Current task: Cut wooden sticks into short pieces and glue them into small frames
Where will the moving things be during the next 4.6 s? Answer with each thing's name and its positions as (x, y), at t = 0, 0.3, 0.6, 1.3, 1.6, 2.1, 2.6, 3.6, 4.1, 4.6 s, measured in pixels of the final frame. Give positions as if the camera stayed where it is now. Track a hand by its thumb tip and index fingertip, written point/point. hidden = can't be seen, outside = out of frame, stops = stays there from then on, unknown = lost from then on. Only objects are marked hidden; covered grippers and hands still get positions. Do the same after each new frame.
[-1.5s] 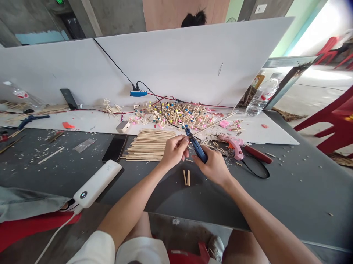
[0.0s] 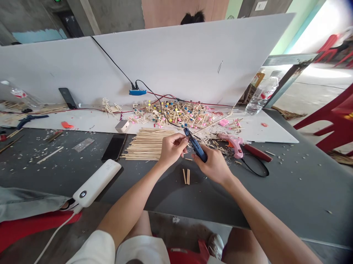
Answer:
dark blue hand cutter: (196, 146) (196, 146) (196, 146) (196, 147) (197, 147) (195, 148) (210, 139) (203, 144) stops
long thin wooden stick: (210, 125) (210, 125) (208, 126) (208, 127) (208, 129) (207, 136) hidden hidden hidden hidden
left hand: (190, 138)/(189, 144) (191, 139)/(189, 145) (191, 139)/(190, 145) (190, 139)/(187, 148) (190, 140)/(187, 148) (188, 140)/(187, 147) (188, 153)/(189, 153) (186, 146)/(187, 151) (186, 148)/(186, 152) (186, 150)/(186, 152)
right hand: (195, 155)/(199, 158) (195, 155)/(199, 158) (195, 156)/(199, 159) (195, 155)/(201, 158) (196, 156)/(199, 158) (197, 157)/(200, 158) (205, 147)/(209, 151) (199, 150)/(201, 151) stops

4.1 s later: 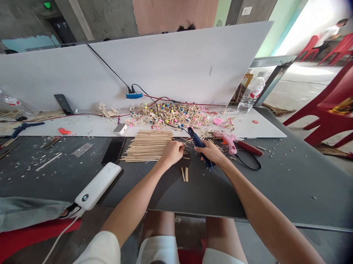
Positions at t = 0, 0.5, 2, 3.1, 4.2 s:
dark blue hand cutter: (199, 142) (197, 143) (197, 139) (214, 132) (213, 133)
left hand: (183, 147)/(184, 152) (183, 149)/(184, 152) (192, 142)/(190, 147) (197, 148)/(193, 153) (197, 149)/(196, 153)
right hand: (195, 149)/(199, 149) (194, 149)/(197, 150) (192, 149)/(193, 146) (200, 140)/(203, 141) (198, 141)/(201, 144)

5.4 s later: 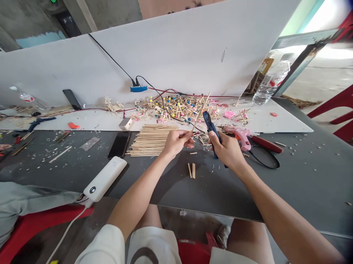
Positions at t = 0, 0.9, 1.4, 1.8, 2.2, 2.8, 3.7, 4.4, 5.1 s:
dark blue hand cutter: (212, 131) (213, 132) (207, 138) (201, 145) (206, 151) (203, 154) (202, 154) (203, 149) (203, 144)
long thin wooden stick: (200, 112) (205, 114) (210, 122) (210, 127) (211, 133) (209, 139) (207, 139) (207, 135) (211, 129)
left hand: (195, 132)/(194, 137) (194, 135)/(194, 141) (195, 138)/(193, 148) (195, 142)/(195, 149) (196, 145)/(195, 152) (194, 150)/(192, 155) (193, 149)/(192, 153) (192, 146)/(191, 145) (195, 137)/(192, 143)
right hand: (209, 133)/(211, 144) (211, 134)/(213, 145) (206, 142)/(211, 151) (203, 148)/(209, 158) (201, 155)/(211, 163) (200, 160)/(207, 162) (199, 159)/(206, 163) (200, 154)/(206, 159) (198, 154)/(207, 157)

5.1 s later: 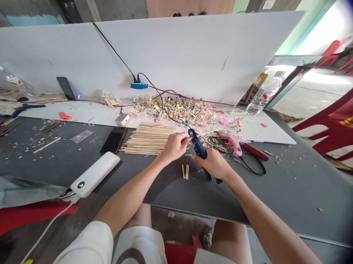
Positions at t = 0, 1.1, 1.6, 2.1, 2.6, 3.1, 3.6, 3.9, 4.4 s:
long thin wooden stick: (208, 133) (215, 128) (215, 126) (214, 126) (211, 127) (211, 127) (211, 129) (211, 129) (208, 129)
right hand: (193, 156)/(202, 160) (193, 154)/(195, 152) (193, 153)/(197, 155) (192, 154)/(200, 158) stops

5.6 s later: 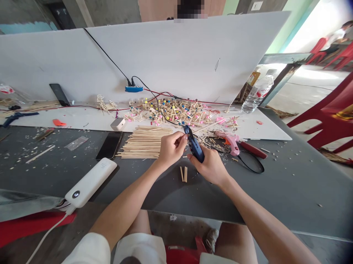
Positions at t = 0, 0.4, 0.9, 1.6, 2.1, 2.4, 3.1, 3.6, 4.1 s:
dark blue hand cutter: (195, 146) (195, 146) (195, 146) (196, 143) (191, 142) (197, 164) (195, 171) (186, 167) (193, 174)
long thin wooden stick: (205, 128) (204, 129) (205, 130) (202, 126) (197, 133) (212, 143) (213, 154) (205, 146) (211, 157)
left hand: (189, 137)/(186, 145) (190, 137)/(187, 146) (189, 138)/(187, 146) (190, 137)/(185, 145) (184, 135)/(182, 146) (190, 154)/(185, 166) (189, 161)/(180, 172) (180, 149)/(176, 163) (187, 159)/(185, 168)
right hand: (190, 155)/(196, 158) (190, 155)/(196, 158) (191, 156)/(196, 158) (192, 154)/(193, 154) (192, 153)/(196, 156) (199, 179)/(202, 182) (191, 185)/(193, 189) (180, 177)/(183, 182) (186, 185)/(189, 190)

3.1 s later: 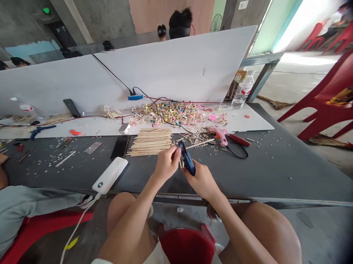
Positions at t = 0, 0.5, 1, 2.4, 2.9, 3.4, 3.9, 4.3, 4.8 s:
long thin wooden stick: (199, 144) (193, 140) (198, 147) (198, 147) (196, 147) (198, 145) stops
left hand: (182, 151)/(177, 160) (175, 144)/(173, 154) (180, 150)/(180, 157) stops
right hand: (185, 169)/(187, 172) (177, 164)/(179, 167) (181, 169)/(184, 173) (184, 170)/(186, 172) stops

